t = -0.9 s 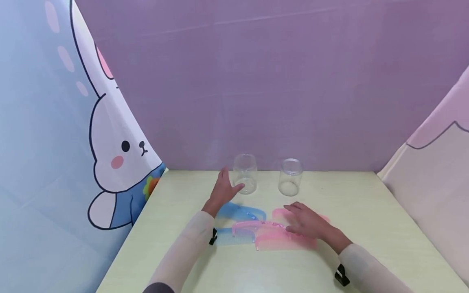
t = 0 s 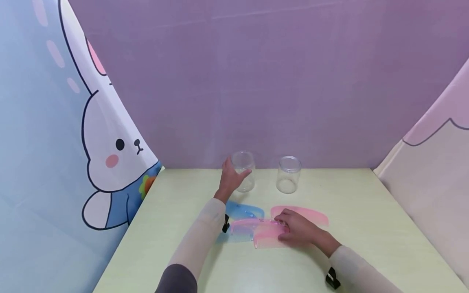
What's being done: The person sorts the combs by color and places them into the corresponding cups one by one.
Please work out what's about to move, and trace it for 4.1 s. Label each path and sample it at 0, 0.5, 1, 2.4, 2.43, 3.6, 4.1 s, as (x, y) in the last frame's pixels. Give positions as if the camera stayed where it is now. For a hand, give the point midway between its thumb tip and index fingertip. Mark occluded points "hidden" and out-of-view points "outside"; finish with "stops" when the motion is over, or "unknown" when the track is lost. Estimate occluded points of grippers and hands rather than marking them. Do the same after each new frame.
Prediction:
pink plastic comb: (261, 225) (261, 225) (260, 226) (269, 203) (270, 200) (270, 164) (266, 163)
right hand: (275, 230) (275, 231) (276, 231) (286, 207) (287, 206) (286, 175) (279, 167)

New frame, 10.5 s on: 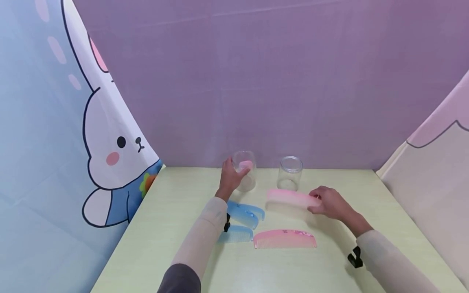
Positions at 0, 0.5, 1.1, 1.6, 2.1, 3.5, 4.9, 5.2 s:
pink plastic comb: (295, 199) (292, 185) (281, 167) (271, 162) (266, 163) (265, 200) (270, 197) (273, 193)
right hand: (308, 203) (305, 192) (294, 176) (285, 170) (278, 161) (266, 211) (274, 213) (279, 211)

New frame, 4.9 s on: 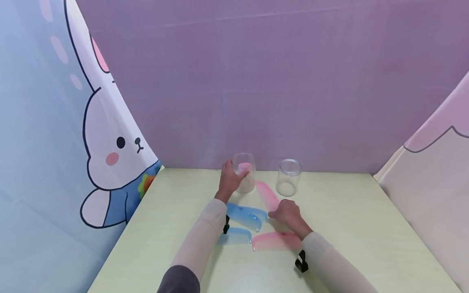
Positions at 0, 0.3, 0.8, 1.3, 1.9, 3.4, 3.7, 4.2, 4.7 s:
pink plastic comb: (270, 199) (272, 196) (275, 189) (274, 176) (266, 169) (245, 169) stops
right hand: (273, 216) (279, 214) (285, 207) (284, 197) (281, 184) (268, 173) (275, 185) (283, 202) (291, 224)

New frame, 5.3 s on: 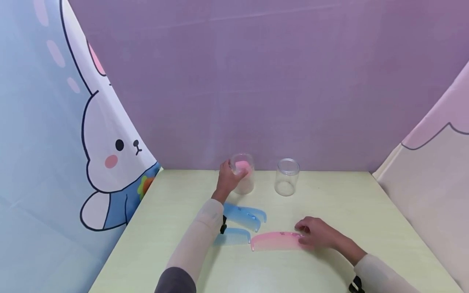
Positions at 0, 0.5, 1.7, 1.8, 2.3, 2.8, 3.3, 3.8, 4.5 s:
pink plastic comb: (281, 241) (282, 241) (282, 236) (282, 234) (281, 218) (281, 201) (278, 181) (273, 168) (262, 164)
right hand: (296, 236) (297, 244) (299, 238) (299, 235) (298, 223) (298, 208) (295, 191) (289, 180) (280, 172)

